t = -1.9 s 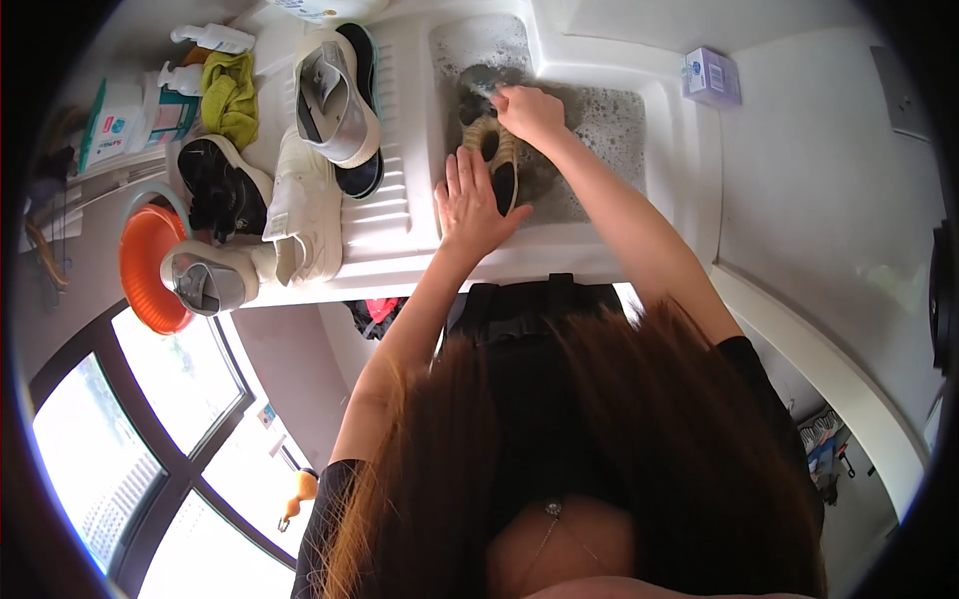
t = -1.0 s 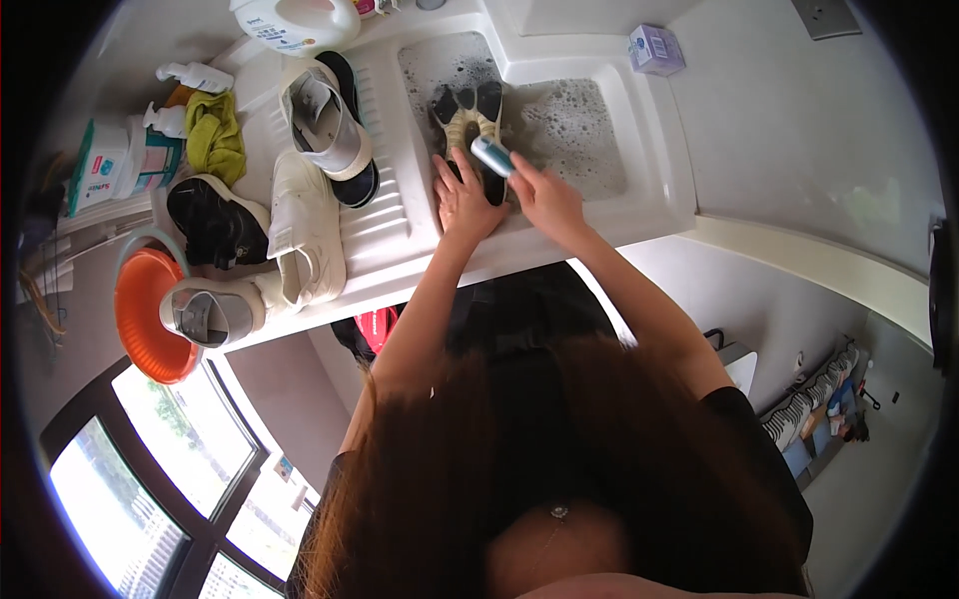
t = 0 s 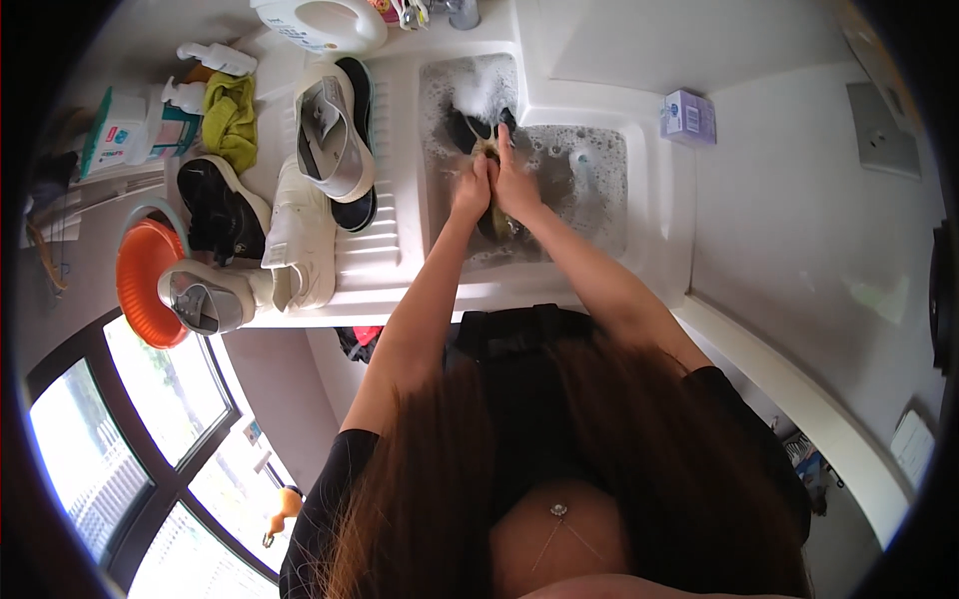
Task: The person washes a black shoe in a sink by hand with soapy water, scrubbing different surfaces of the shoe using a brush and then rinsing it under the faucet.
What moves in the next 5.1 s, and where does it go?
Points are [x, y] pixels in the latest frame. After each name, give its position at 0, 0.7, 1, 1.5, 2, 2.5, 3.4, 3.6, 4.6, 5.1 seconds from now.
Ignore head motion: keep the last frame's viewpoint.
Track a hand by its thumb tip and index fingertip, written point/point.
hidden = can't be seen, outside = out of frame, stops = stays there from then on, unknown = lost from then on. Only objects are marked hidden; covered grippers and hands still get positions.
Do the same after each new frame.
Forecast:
black sneaker with cream sole: [487, 169] [492, 166] [484, 157] [440, 139] [478, 167] [502, 162] [458, 151] [448, 149] [475, 177] [496, 194]
left hand: [487, 158]/[483, 162] [496, 168]/[484, 156] [489, 150]/[461, 145] [491, 133]/[404, 83] [453, 158]/[383, 90] [486, 177]/[402, 93] [434, 140]/[328, 114] [430, 150]/[323, 125] [472, 182]/[353, 143] [449, 202]/[379, 146]
right hand: [489, 164]/[502, 126] [495, 178]/[501, 150] [495, 154]/[528, 114] [474, 146]/[488, 92] [525, 103]/[480, 119] [479, 70]/[403, 89] [504, 123]/[435, 130] [480, 118]/[426, 131] [452, 115]/[416, 145] [511, 95]/[469, 108]

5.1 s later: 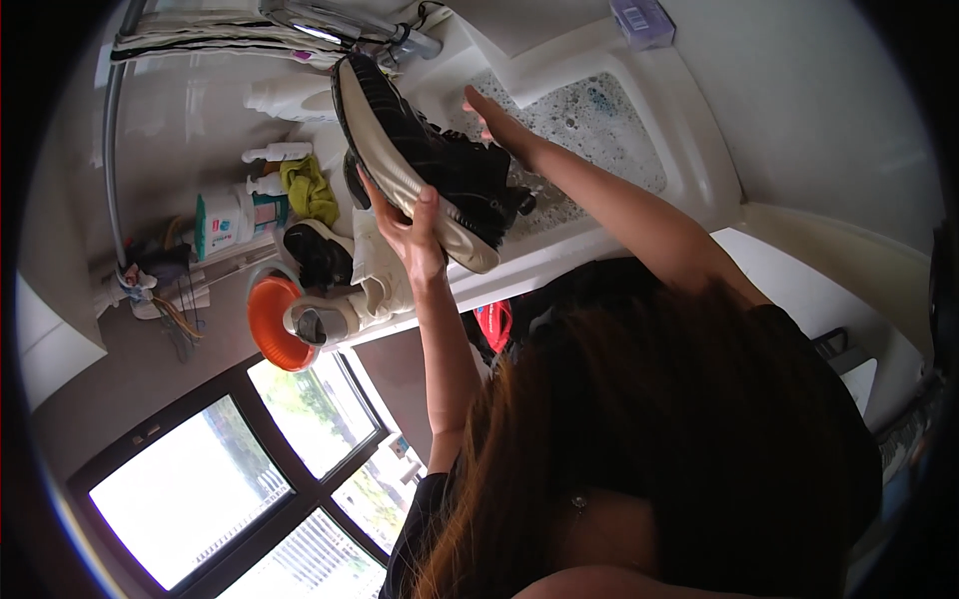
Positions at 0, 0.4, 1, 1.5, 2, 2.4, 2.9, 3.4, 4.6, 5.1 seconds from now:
black sneaker with cream sole: [424, 165] [420, 165] [444, 176] [379, 210] [300, 204] [332, 191] [326, 197] stops
black sneaker with cream sole: [318, 255] [318, 255] [318, 255] [318, 255] [318, 255] [318, 255] [318, 255] [320, 246] [447, 160] [510, 145]
left hand: [432, 186]/[385, 168] [423, 191]/[410, 171] [403, 189]/[424, 161] [335, 206]/[327, 190] [268, 210]/[292, 183] [294, 191]/[326, 172] [296, 259]/[296, 263] [320, 256]/[318, 269] [450, 188]/[413, 162] [513, 176]/[498, 140]
right hand: [467, 88]/[463, 111] [406, 118]/[411, 149] [451, 123]/[456, 154] [389, 145]/[371, 173] [270, 174]/[284, 189] [300, 163]/[318, 172] [287, 246]/[281, 229] [330, 250]/[332, 222] [508, 155]/[481, 131] [546, 166]/[531, 122]

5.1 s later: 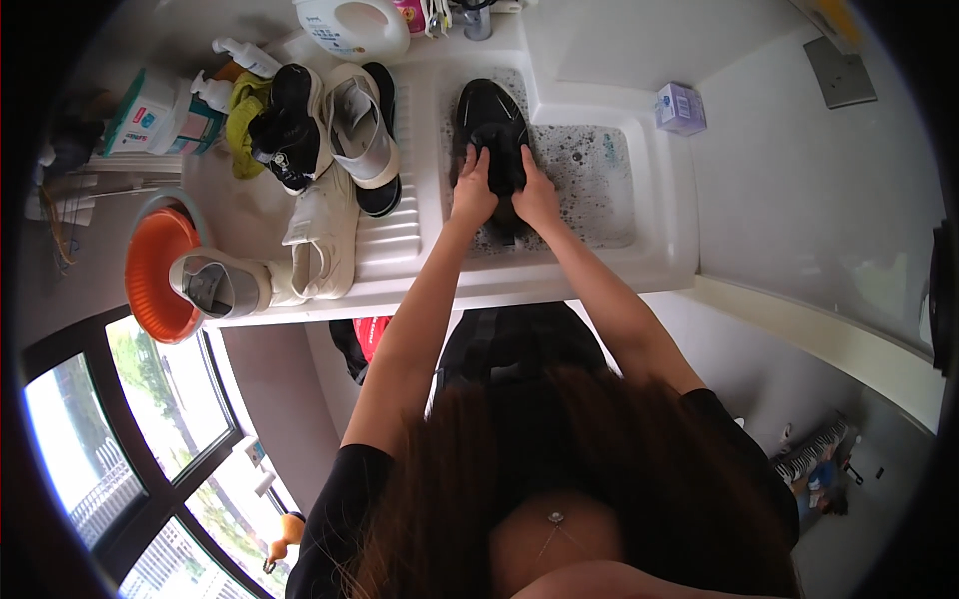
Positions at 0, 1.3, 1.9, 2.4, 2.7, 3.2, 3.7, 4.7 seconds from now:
black sneaker with cream sole: [494, 156] [474, 168] [488, 161] [516, 171] [523, 171] [521, 173] [523, 185] [548, 196]
teal and white scrub brush: [610, 148] [610, 148] [610, 148] [610, 148] [579, 145] [511, 140] [484, 155] [516, 133]
left hand: [484, 187]/[485, 146] [520, 171]/[517, 168] [474, 179]/[479, 160] [484, 162]/[483, 151] [502, 145]/[497, 144] [474, 119]/[498, 122] [469, 150]/[490, 141] [481, 152]/[506, 139]
right hand: [517, 188]/[524, 143] [525, 173]/[534, 167] [543, 176]/[549, 161] [587, 179]/[605, 146] [579, 184]/[587, 164] [526, 158]/[520, 124] [493, 166]/[486, 139] [515, 144]/[519, 121]

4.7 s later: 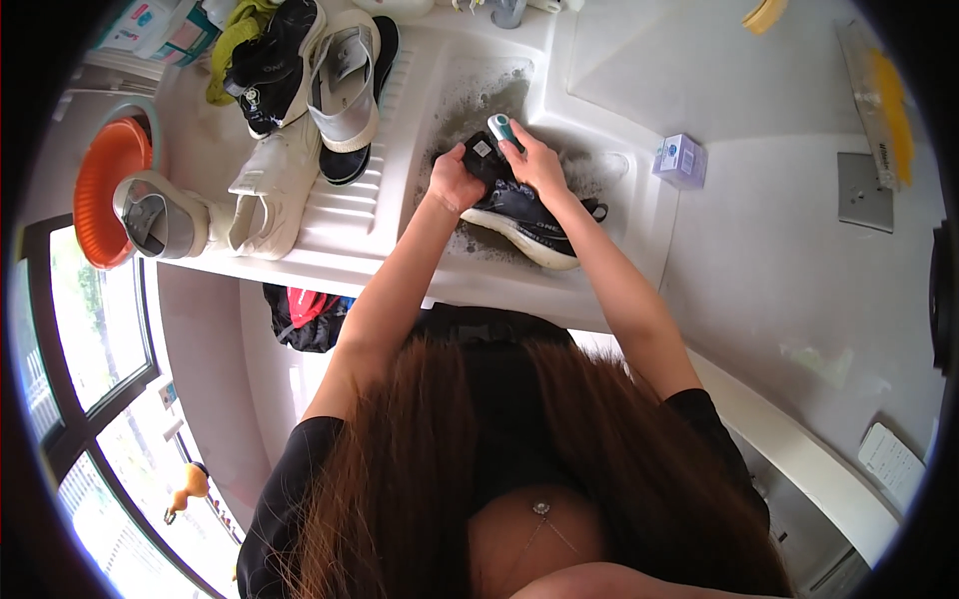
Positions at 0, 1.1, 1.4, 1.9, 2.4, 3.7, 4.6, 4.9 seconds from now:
teal and white scrub brush: [505, 133] [527, 153] [513, 153] [492, 169] [463, 193] [469, 186] [459, 187] [470, 170]
left hand: [463, 142]/[492, 135] [471, 142]/[494, 145] [473, 148]/[485, 154] [478, 147]/[495, 145] [459, 147]/[487, 142] [454, 161]/[482, 155] [453, 169]/[470, 161] [454, 169]/[480, 159]
right hand: [501, 143]/[512, 121] [513, 184]/[534, 151] [514, 184]/[531, 157] [528, 179]/[533, 160] [478, 211]/[474, 173] [477, 202]/[476, 173] [469, 203]/[467, 176] [474, 182]/[480, 159]

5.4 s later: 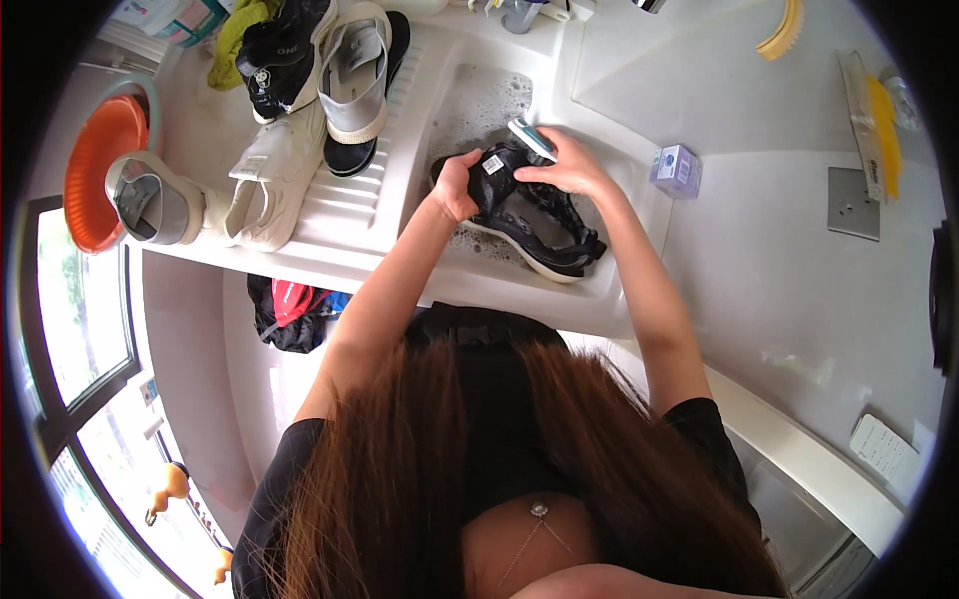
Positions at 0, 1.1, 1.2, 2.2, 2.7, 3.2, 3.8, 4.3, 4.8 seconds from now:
black sneaker with cream sole: [521, 213] [486, 168] [480, 169] [478, 159] [479, 158] [486, 148] [496, 166] stops
teal and white scrub brush: [532, 141] [543, 148] [535, 144] [458, 138] [455, 189] [497, 171] [504, 150] [495, 149] [488, 150]
left hand: [480, 149]/[510, 154] [455, 148]/[479, 150] [454, 145]/[481, 148] [431, 144]/[462, 140] [423, 147]/[457, 152] [464, 138]/[459, 127] [472, 149]/[485, 163] [461, 157]/[462, 177] [464, 148]/[465, 169]
right hand: [520, 173]/[538, 134] [518, 159]/[559, 153] [514, 159]/[552, 150] [460, 154]/[473, 139] [462, 204]/[460, 182] [515, 180]/[516, 159] [500, 159]/[506, 143] [489, 167]/[493, 154] [488, 155]/[487, 145]

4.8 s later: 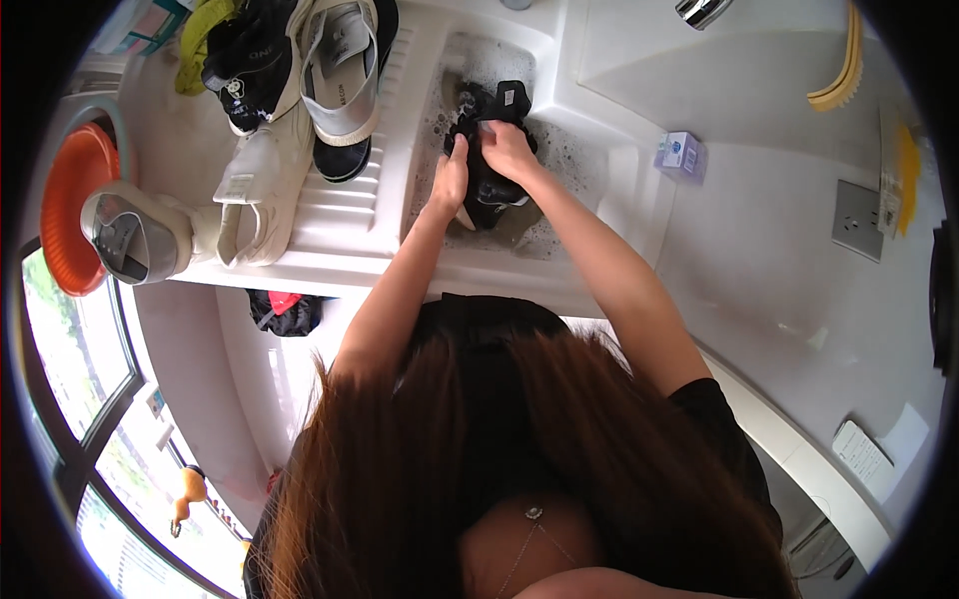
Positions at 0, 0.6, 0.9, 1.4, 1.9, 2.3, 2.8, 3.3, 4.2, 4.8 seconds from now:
black sneaker with cream sole: [489, 153] [494, 138] [494, 151] [495, 151] [492, 134] [498, 144] [497, 147] [489, 138] [492, 137] [471, 137]
teal and white scrub brush: [485, 130] [501, 183] [497, 138] [492, 134] [497, 168] [492, 146] [487, 122] [496, 175] [507, 190] [492, 160]
left hand: [461, 133]/[461, 151] [451, 127]/[453, 139] [457, 133]/[451, 149] [454, 133]/[451, 152] [449, 126]/[453, 137] [467, 135]/[453, 152] [463, 131]/[456, 151] [448, 125]/[447, 143] [459, 131]/[451, 132] [491, 230]/[481, 230]
right hand: [486, 136]/[483, 125] [521, 202]/[508, 188] [502, 151]/[501, 144] [499, 150]/[499, 141] [512, 181]/[516, 184] [484, 125]/[488, 126] [487, 125]/[489, 124] [519, 184]/[513, 183] [528, 206]/[516, 178] [498, 171]/[494, 163]

